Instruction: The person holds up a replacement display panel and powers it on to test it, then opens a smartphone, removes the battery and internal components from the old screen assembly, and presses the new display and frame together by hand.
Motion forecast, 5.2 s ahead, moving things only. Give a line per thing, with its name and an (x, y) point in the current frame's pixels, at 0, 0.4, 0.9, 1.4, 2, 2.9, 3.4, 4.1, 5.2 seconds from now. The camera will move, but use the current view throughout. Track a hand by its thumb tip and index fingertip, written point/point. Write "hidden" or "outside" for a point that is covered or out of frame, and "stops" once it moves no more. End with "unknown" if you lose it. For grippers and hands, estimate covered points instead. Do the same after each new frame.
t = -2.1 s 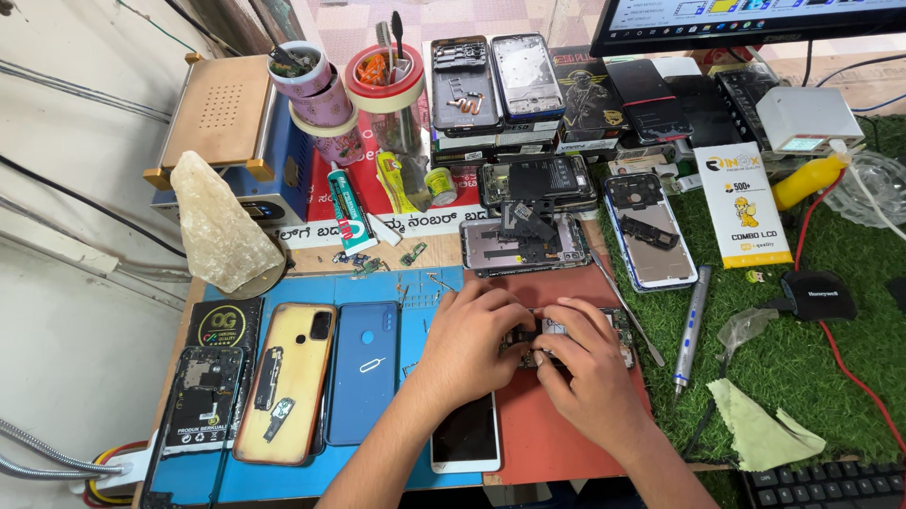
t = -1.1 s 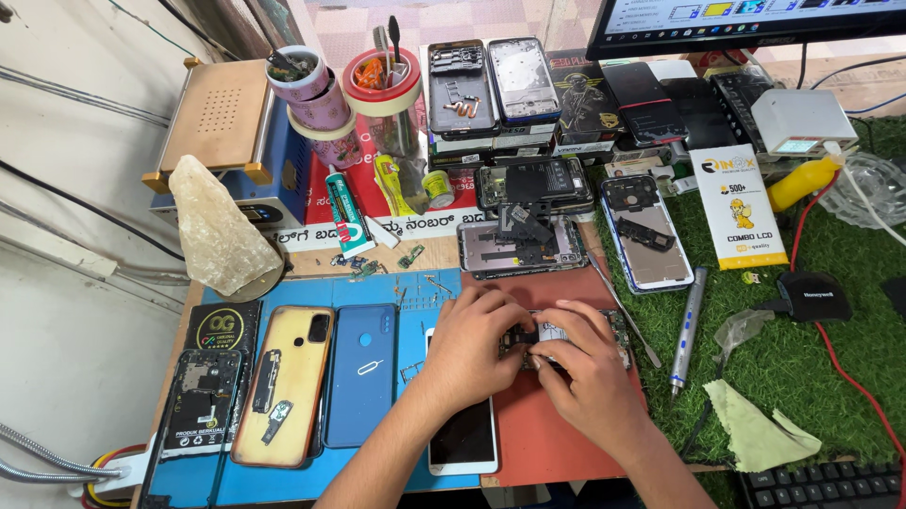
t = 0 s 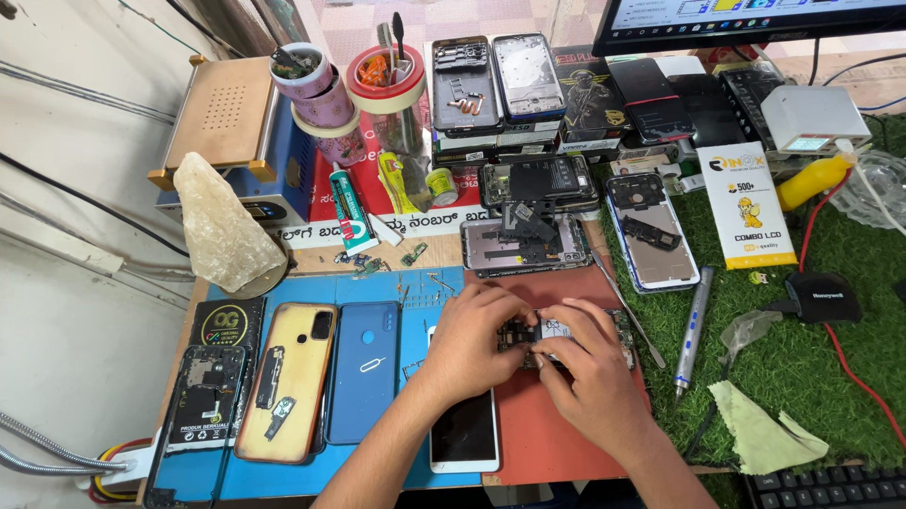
opened smartphone with exposed white-labelled battery: (562, 339) (563, 339) (562, 340) (561, 340) (561, 339) (559, 337) (553, 323) stops
left hand: (520, 352)/(523, 326) (518, 351)/(525, 327) (521, 352)/(528, 326) (520, 354)/(523, 330) (517, 349)/(521, 325) (522, 380)/(523, 317) (532, 377)/(519, 304) (522, 354)/(513, 312) (522, 350)/(512, 313)
right hand: (541, 363)/(540, 350) (542, 361)/(541, 346) (543, 363)/(540, 348) (543, 365)/(541, 350) (540, 361)/(538, 344) (577, 369)/(575, 326) (580, 347)/(569, 310) (555, 354)/(537, 339) (548, 358)/(543, 343)

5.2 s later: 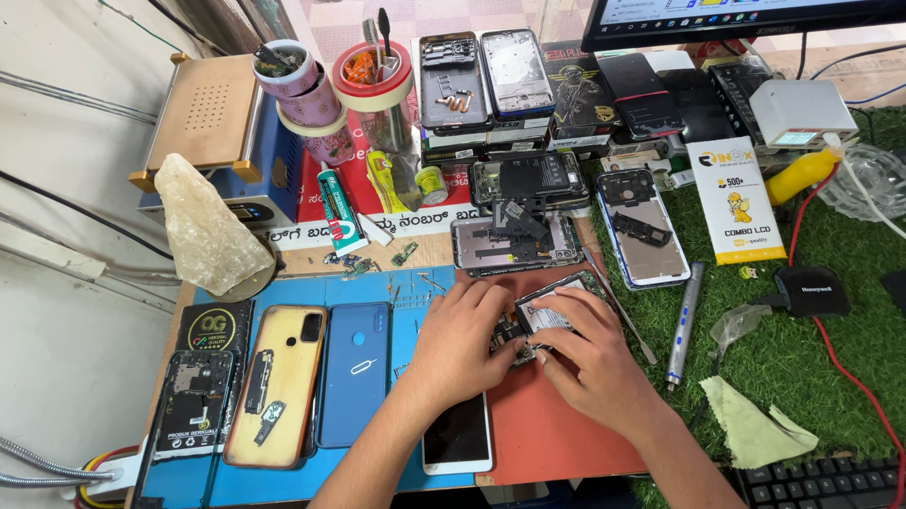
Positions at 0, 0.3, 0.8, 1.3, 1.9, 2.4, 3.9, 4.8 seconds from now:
right hand: (541, 356)/(536, 341) (539, 358)/(535, 343) (540, 360)/(531, 345) (537, 357)/(531, 345) (539, 367)/(531, 343) (532, 383)/(529, 350) (532, 347)/(536, 341) (533, 346)/(538, 330)

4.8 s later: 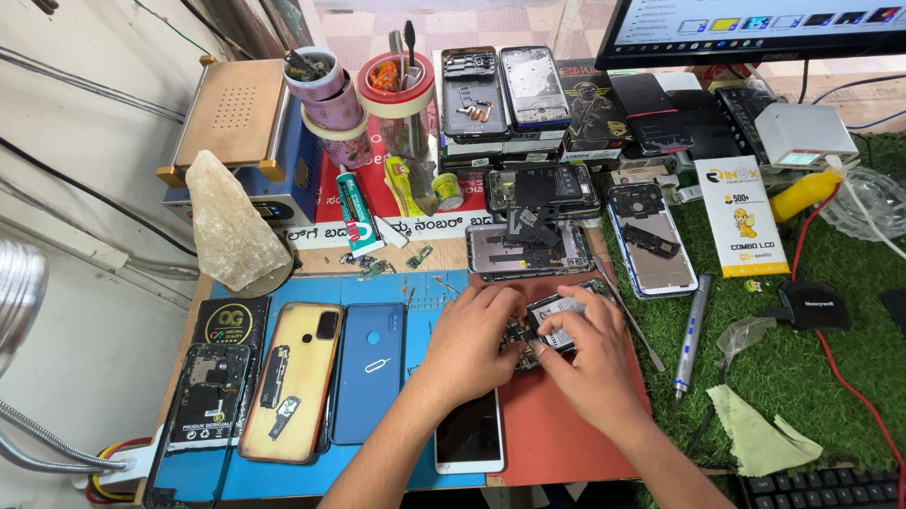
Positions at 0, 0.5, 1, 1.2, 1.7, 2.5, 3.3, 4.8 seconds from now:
right hand: (540, 351)/(545, 335) (542, 351)/(548, 331) (540, 351)/(547, 332) (540, 350)/(548, 332) (540, 350)/(547, 332) (539, 348)/(545, 333) (539, 352)/(544, 331) (559, 355)/(549, 340)

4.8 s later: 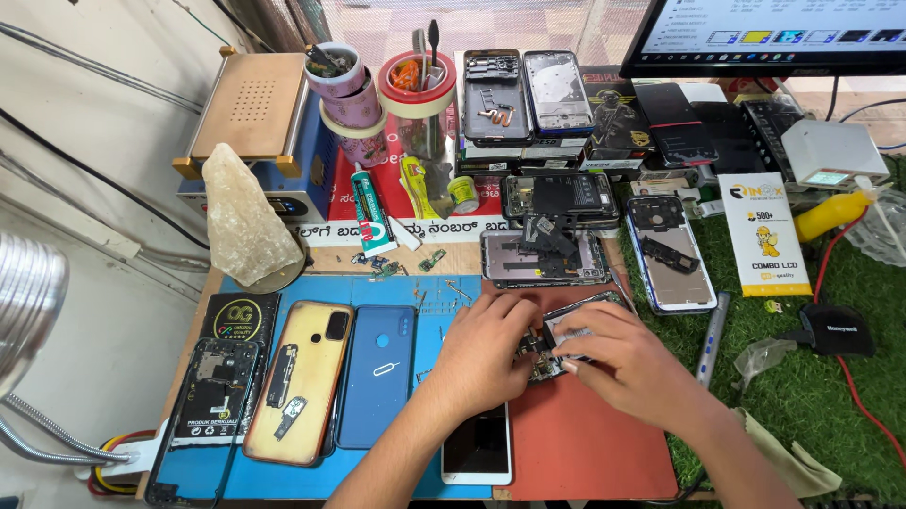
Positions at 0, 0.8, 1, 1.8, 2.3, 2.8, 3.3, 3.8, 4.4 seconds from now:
right hand: (569, 366)/(559, 351) (555, 365)/(558, 354) (555, 366)/(558, 350) (576, 373)/(557, 357) (568, 394)/(557, 359) (572, 394)/(556, 357) (579, 389)/(559, 360) (566, 400)/(556, 359) (558, 397)/(555, 358)

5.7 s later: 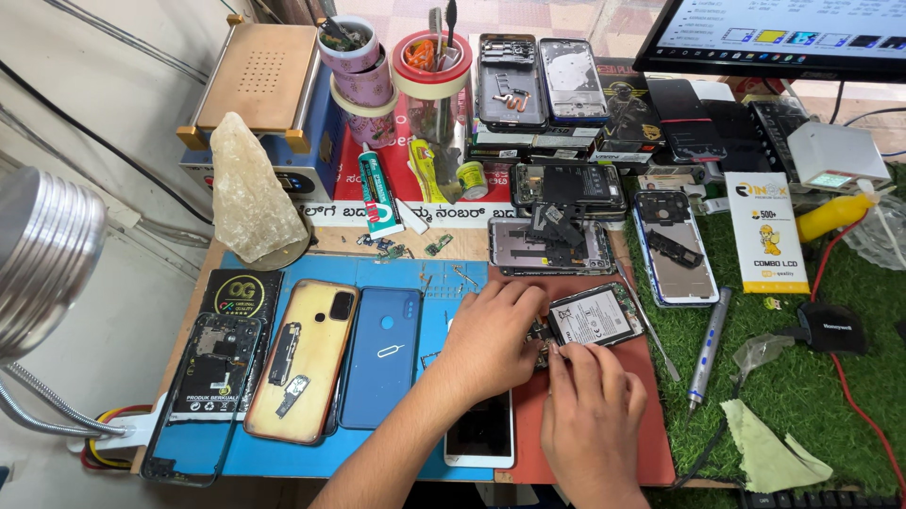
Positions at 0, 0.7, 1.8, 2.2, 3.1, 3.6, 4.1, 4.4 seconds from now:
opened smartphone with exposed white-labelled battery: (572, 325) (572, 326) (571, 326) (568, 328) (573, 331) (573, 334) (579, 336) (581, 355)
left hand: (533, 350)/(539, 310) (530, 348)/(539, 311) (527, 349)/(537, 312) (530, 352)/(543, 301) (524, 341)/(536, 315) (525, 336)/(541, 304) (543, 333)/(559, 305) (554, 375)/(565, 300)
right hand: (552, 392)/(556, 349) (548, 387)/(555, 350) (575, 368)/(567, 336) (602, 363)/(575, 326) (598, 369)/(580, 332) (596, 374)/(578, 333) (592, 378)/(582, 332) (594, 387)/(583, 334)

